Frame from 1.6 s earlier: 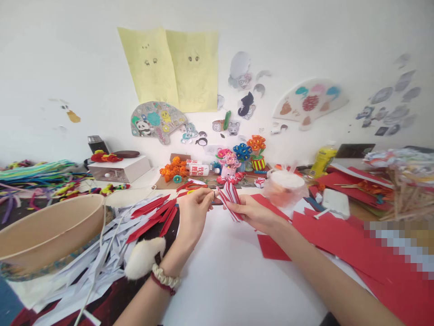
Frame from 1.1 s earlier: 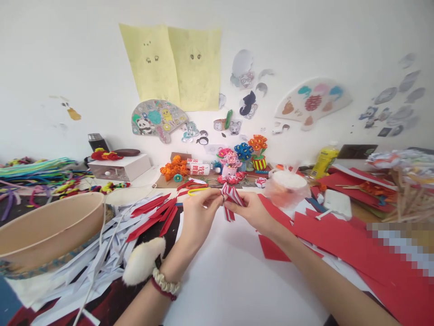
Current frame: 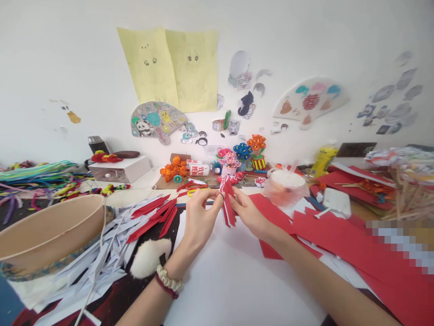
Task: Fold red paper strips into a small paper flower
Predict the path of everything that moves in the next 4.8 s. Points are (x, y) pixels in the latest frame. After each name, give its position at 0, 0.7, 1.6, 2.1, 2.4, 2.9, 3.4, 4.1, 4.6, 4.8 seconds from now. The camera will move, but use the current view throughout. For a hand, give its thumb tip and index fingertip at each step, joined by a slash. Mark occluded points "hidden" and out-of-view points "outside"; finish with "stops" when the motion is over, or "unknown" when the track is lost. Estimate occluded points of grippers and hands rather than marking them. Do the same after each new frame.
left hand: (222, 195)/(225, 196) (217, 196)/(220, 200) (214, 196)/(216, 195) (215, 195)/(218, 197) (212, 193)/(213, 193) (220, 198)/(221, 197) (216, 195)/(215, 195) (220, 196)/(219, 196) (219, 196)/(218, 196) (218, 192)/(217, 193)
right hand: (225, 194)/(219, 193) (220, 198)/(211, 191) (220, 201)/(213, 201) (219, 202)/(214, 208) (220, 202)/(224, 210) (217, 211)/(228, 216) (217, 207)/(216, 205) (221, 201)/(216, 204) (218, 201)/(216, 205) (225, 194)/(215, 214)

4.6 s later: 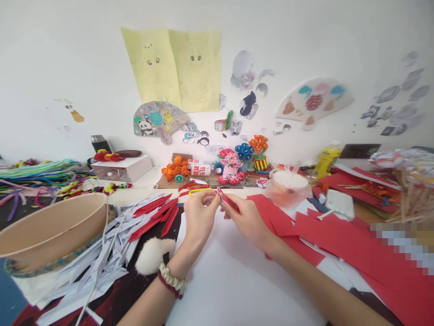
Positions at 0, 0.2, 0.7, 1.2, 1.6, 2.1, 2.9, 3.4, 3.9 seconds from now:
bundle of folded red and white paper strips: (226, 200) (227, 203) (232, 205) (231, 209) (232, 210) (229, 202) (227, 202) (224, 201) (229, 202)
right hand: (220, 201)/(218, 205) (227, 194)/(217, 214) (233, 195)/(218, 210) (234, 199)/(217, 214) (232, 206)/(222, 218) (223, 205)/(221, 194) (221, 206)/(222, 205) (220, 208)/(223, 212) (219, 206)/(221, 204)

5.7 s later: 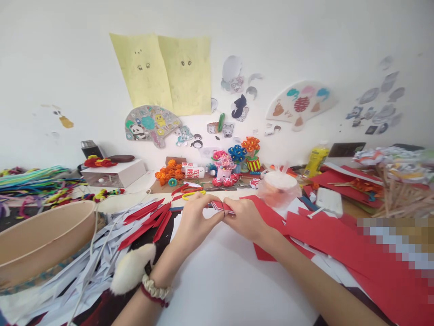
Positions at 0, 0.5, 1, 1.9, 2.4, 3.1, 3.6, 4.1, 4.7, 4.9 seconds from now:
bundle of folded red and white paper strips: (222, 207) (218, 206) (218, 205) (218, 208) (219, 203) (224, 192) (228, 191) (221, 209) (218, 210) (218, 212)
left hand: (222, 211)/(222, 206) (219, 209)/(218, 207) (218, 211)/(216, 206) (220, 214)/(219, 208) (217, 207)/(216, 202) (216, 196)/(215, 204) (212, 192)/(215, 200) (218, 204)/(207, 213) (217, 200)/(207, 214) (217, 203)/(210, 215)
right hand: (225, 213)/(230, 217) (223, 205)/(222, 220) (220, 204)/(223, 219) (221, 209)/(227, 223) (221, 203)/(228, 218) (225, 194)/(226, 208) (233, 197)/(226, 198) (231, 205)/(226, 209) (227, 204)/(227, 210) (226, 206)/(227, 212)

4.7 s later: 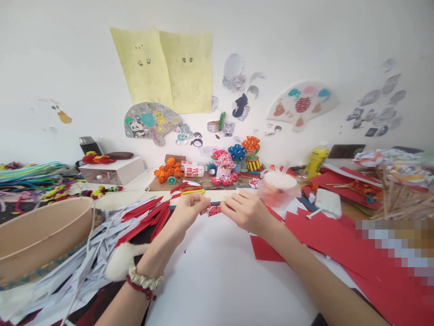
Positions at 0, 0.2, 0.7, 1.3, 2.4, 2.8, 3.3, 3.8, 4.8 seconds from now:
bundle of folded red and white paper strips: (217, 209) (217, 211) (219, 204) (219, 201) (220, 192) (223, 193) (236, 202) (237, 207) (243, 214)
left hand: (216, 199)/(206, 213) (216, 202)/(209, 214) (214, 202)/(211, 219) (218, 199)/(218, 200) (211, 201)/(219, 204) (209, 208)/(221, 205) (205, 209)/(226, 206) (195, 211)/(231, 213) (204, 222)/(240, 224)
right hand: (227, 203)/(227, 209) (226, 205)/(227, 212) (232, 200)/(229, 206) (228, 200)/(226, 207) (220, 196)/(216, 208) (223, 194)/(223, 206) (231, 199)/(233, 209) (234, 206)/(240, 217) (243, 217)/(252, 228)

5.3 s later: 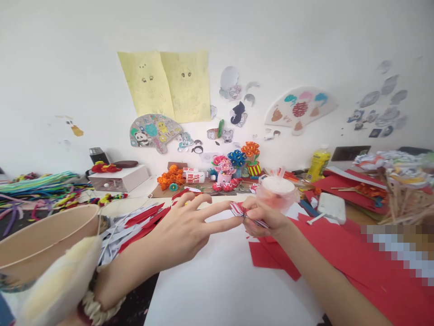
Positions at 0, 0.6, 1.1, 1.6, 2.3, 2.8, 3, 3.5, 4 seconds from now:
bundle of folded red and white paper strips: (244, 213) (223, 197) (219, 195) (223, 195) (218, 199) (212, 200) (213, 198) (215, 196) (218, 194)
left hand: (203, 224)/(239, 221) (206, 225)/(220, 198) (213, 217)/(219, 197) (222, 228)/(225, 199) (211, 223)/(218, 205) (212, 230)/(222, 212) (211, 227)/(221, 208) (207, 226)/(217, 202) (233, 239)/(220, 201)
right hand: (243, 218)/(252, 229) (226, 202)/(224, 210) (224, 196)/(226, 211) (227, 198)/(225, 204) (225, 205)/(227, 214) (219, 202)/(220, 208) (222, 199)/(223, 206) (221, 200)/(221, 206) (222, 196)/(223, 203)

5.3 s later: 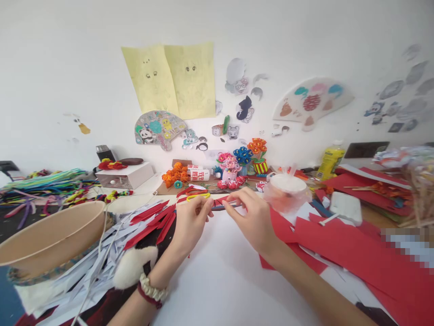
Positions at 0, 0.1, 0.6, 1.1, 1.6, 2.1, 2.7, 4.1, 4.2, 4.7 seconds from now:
bundle of folded red and white paper strips: (220, 201) (222, 200) (226, 199) (226, 201) (231, 199) (232, 198) (223, 204) (219, 208) stops
left hand: (215, 200)/(212, 212) (217, 202)/(216, 213) (219, 208)/(220, 213) (222, 213)/(222, 219) (224, 213)/(227, 215) (225, 212)/(229, 213) (213, 198)/(214, 214) (207, 213)/(214, 220) (207, 213)/(214, 222) (210, 208)/(213, 216)
right hand: (227, 202)/(228, 203) (222, 208)/(224, 211) (223, 210)/(225, 217) (228, 213)/(230, 222) (230, 211)/(234, 220) (232, 206)/(237, 217) (224, 208)/(221, 198) (221, 213)/(224, 228) (221, 214)/(227, 229) (220, 212)/(228, 230)

